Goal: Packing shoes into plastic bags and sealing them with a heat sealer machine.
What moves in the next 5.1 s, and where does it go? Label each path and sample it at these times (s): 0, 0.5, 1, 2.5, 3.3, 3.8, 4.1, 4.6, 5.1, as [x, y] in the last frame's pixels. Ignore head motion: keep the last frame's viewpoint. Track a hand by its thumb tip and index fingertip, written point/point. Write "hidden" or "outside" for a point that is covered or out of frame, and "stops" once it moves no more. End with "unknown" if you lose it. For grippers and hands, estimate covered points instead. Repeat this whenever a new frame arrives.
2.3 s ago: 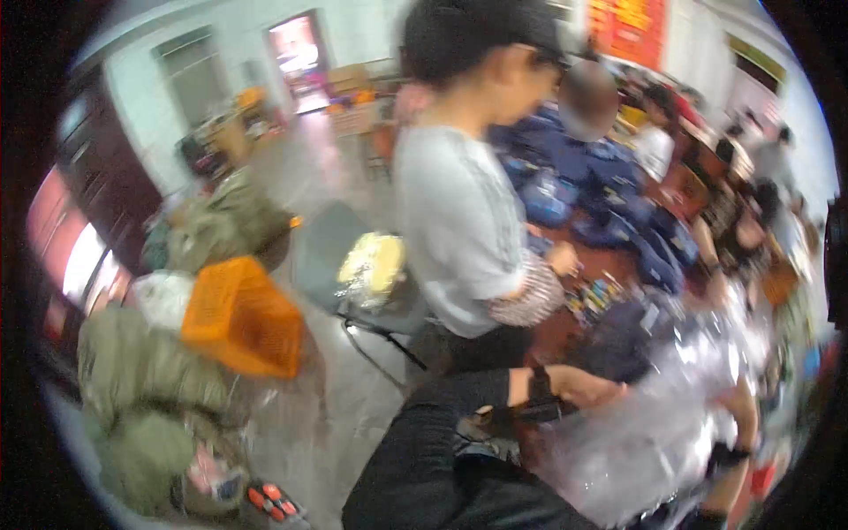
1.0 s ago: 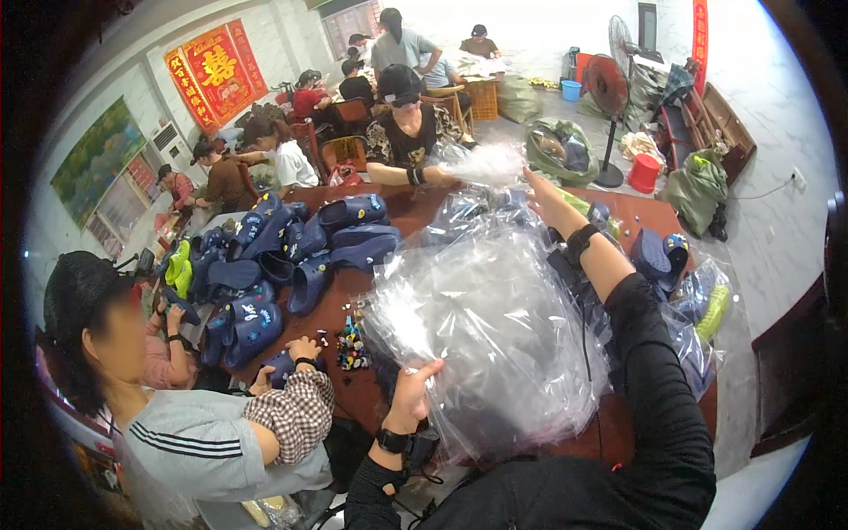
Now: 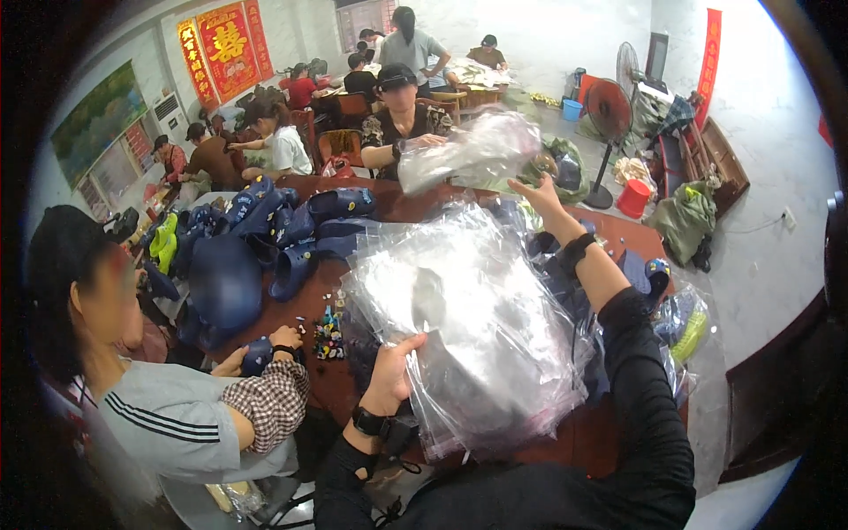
stack of clear plastic bags: [466, 331] [475, 339] [486, 340] [502, 352] [488, 349] [472, 356] [477, 359] [475, 339] [490, 333]
smaller bundle of clear plastic bags: [474, 152] [483, 168] [498, 157] [457, 364] [453, 384] hidden hidden hidden hidden
left hand: [420, 337]/[425, 334] [424, 362]/[423, 361] [450, 358]/[453, 355] [461, 362]/[469, 359] [481, 347]/[491, 345] [459, 366]/[469, 363] [450, 374]/[462, 372] [426, 379]/[437, 371] [428, 374]/[435, 365]
right hand: [506, 183]/[539, 173] [506, 164]/[497, 179] [543, 180]/[537, 179] [505, 382]/[493, 339] [536, 378]/[562, 330] [464, 479]/[478, 390] [468, 434]/[471, 391] [487, 374]/[493, 344] [472, 405]/[459, 354]

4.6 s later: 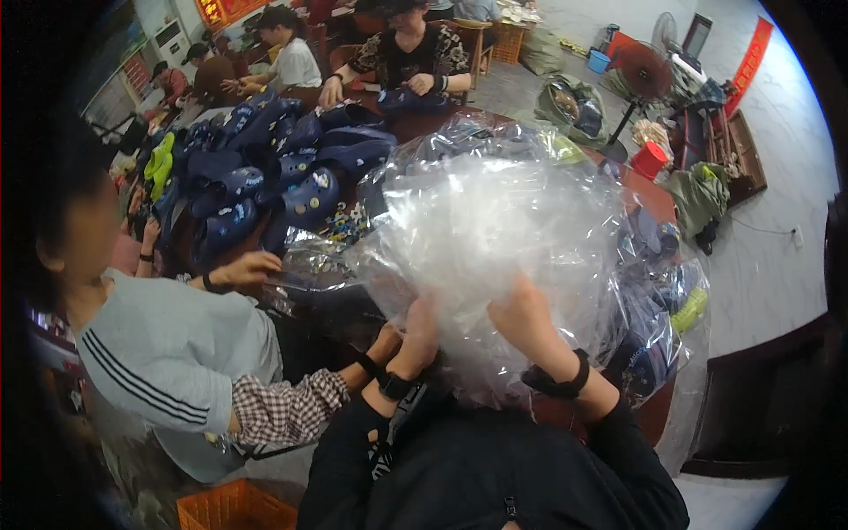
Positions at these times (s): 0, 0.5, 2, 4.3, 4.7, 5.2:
stack of clear plastic bags: [488, 265] [505, 261] [493, 293] [101, 428] [120, 397] [102, 358]
left hand: [429, 303]/[441, 296] [434, 298]/[441, 288] [442, 308]/[442, 301] [98, 449]/[98, 445] [109, 410]/[111, 408] [94, 366]/[96, 361]
right hand: [499, 304]/[508, 272] [486, 338]/[474, 278] [519, 308]/[557, 273] [103, 393]/[106, 395] [135, 383]/[135, 387] [109, 345]/[110, 350]

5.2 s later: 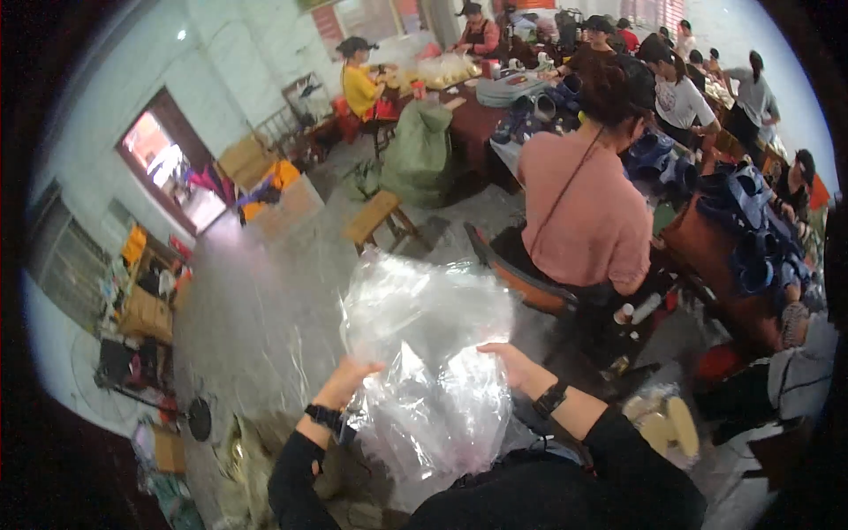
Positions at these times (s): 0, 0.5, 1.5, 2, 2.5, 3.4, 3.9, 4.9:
stack of clear plastic bags: [427, 360] [345, 258] [460, 135] [471, 128] [468, 134] [468, 147] [466, 142] [468, 132]
left hand: [382, 367]/[382, 353] [306, 265]/[308, 262] [440, 126]/[437, 122] [458, 124]/[451, 108] [456, 127]/[445, 119] [453, 137]/[449, 136] [462, 125]/[456, 133] [465, 128]/[471, 117]
right hand: [479, 347]/[465, 353] [381, 233]/[372, 243] [487, 138]/[483, 143] [468, 128]/[465, 136] [466, 147]/[462, 151] [494, 153]/[501, 156] [490, 143]/[504, 148] [505, 119]/[506, 125]

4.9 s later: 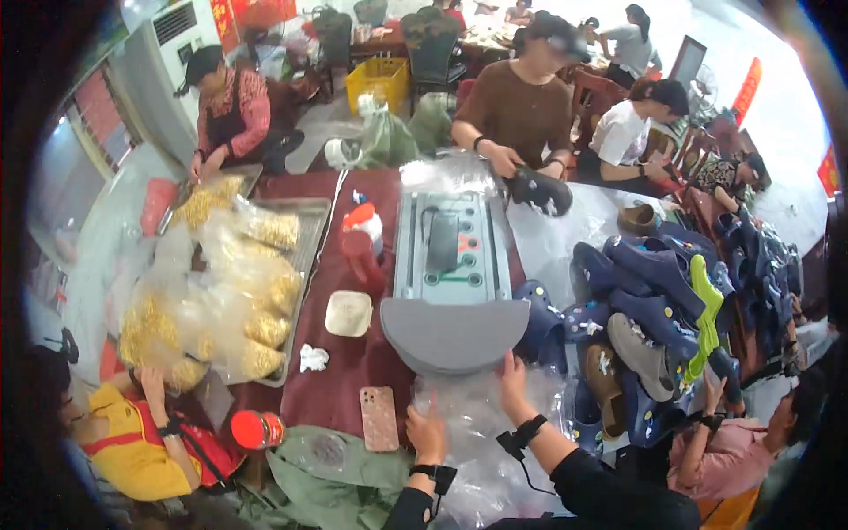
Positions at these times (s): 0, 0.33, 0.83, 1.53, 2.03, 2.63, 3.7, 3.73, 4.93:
left hand: [438, 414]/[431, 387] [434, 418]/[440, 389] [437, 417]/[453, 396] [441, 415]/[457, 393] [441, 416]/[455, 392] [441, 400]/[449, 380] [420, 386]/[405, 365] [419, 385]/[404, 365] [448, 443]/[441, 421]
right hand: [507, 351]/[503, 353] [498, 334]/[505, 338] [497, 330]/[487, 336] [510, 327]/[490, 329] [511, 325]/[493, 340] [509, 319]/[504, 346] [515, 321]/[505, 343] [514, 323]/[503, 343] [491, 402]/[481, 390]

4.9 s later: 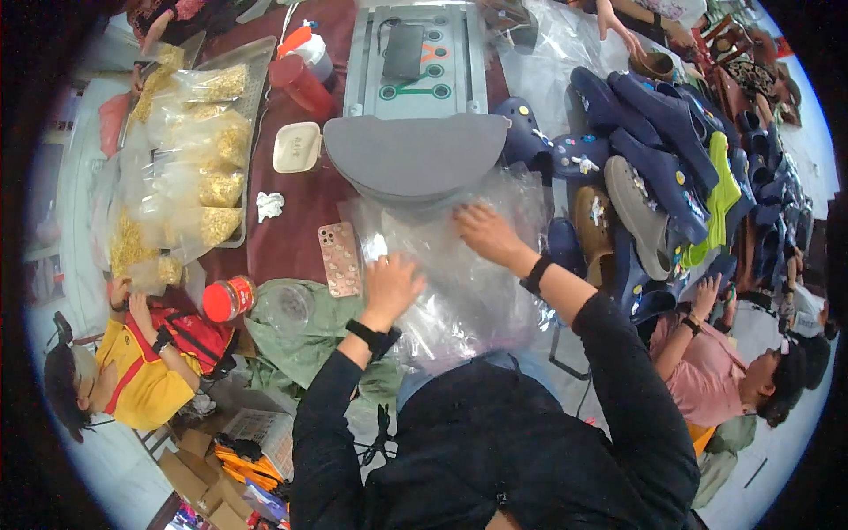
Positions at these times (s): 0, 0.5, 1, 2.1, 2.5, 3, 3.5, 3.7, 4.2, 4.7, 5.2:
stack of clear plastic bags: [448, 272] [457, 264] [439, 249] [465, 322] stops
navy clog with charms: [660, 179] [660, 179] [662, 181] [505, 336] [413, 299] [531, 320] [519, 368] [506, 368] [505, 346] [514, 324] [512, 321]
single clear plastic bag: hidden hidden hidden hidden hidden hidden [451, 270] [452, 272] [455, 275] [455, 287] [460, 273]
left hand: [419, 287]/[412, 261] [432, 326]/[443, 300] [442, 343]/[446, 312] [531, 353]/[472, 318] [399, 343]/[434, 297] [433, 317]/[439, 298] [433, 324]/[439, 291] [424, 317]/[433, 300] [450, 311]/[440, 294] [463, 322]/[467, 307] [467, 308]/[469, 284]
right hand: [467, 240]/[455, 225] [492, 237]/[494, 214] [673, 228]/[691, 202] [550, 416]/[613, 384] [514, 338]/[501, 311] [580, 363]/[575, 335] [573, 391]/[564, 369] [557, 392]/[547, 370] [545, 385]/[541, 364] [553, 364]/[551, 343] [547, 357]/[549, 332]

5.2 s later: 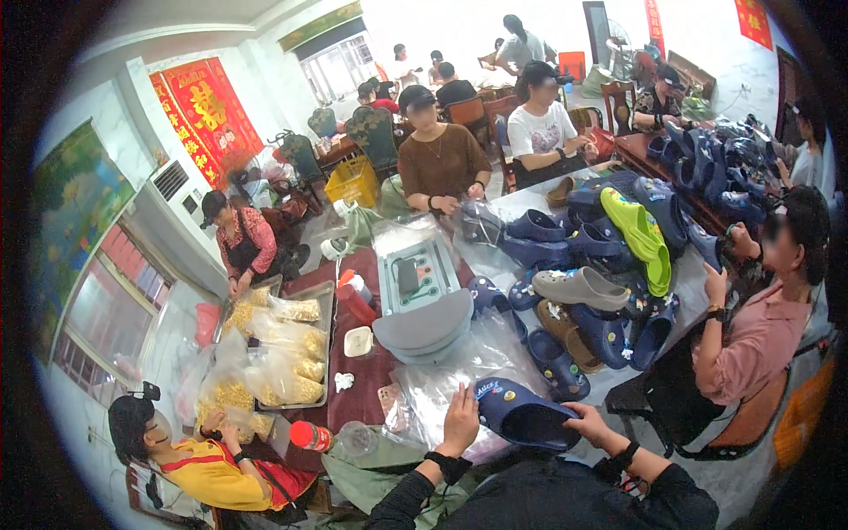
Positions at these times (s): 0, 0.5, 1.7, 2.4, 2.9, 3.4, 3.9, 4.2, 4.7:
navy clog with charms: [527, 413] [517, 409] [523, 417] [506, 376] [507, 380] [496, 374] [506, 377] [515, 383] [502, 384]
single clear plastic bag: [464, 382] [467, 381] [478, 389] [473, 358] [481, 366] [487, 363] [487, 374] [492, 381] [495, 380]
left hand: [477, 403]/[471, 386] [488, 414]/[481, 395] [497, 433]/[484, 409] [538, 433]/[545, 409] [501, 430]/[497, 408] [483, 411]/[479, 395] [463, 418]/[464, 409] [483, 440]/[482, 437] [498, 444]/[496, 444]
right hand: [565, 424]/[561, 407] [553, 422]/[555, 399] [563, 431]/[562, 406] [544, 415]/[555, 398] [540, 403]/[537, 402] [521, 425]/[509, 428] [520, 423]/[505, 426] [521, 414]/[506, 423] [516, 411]/[503, 420]

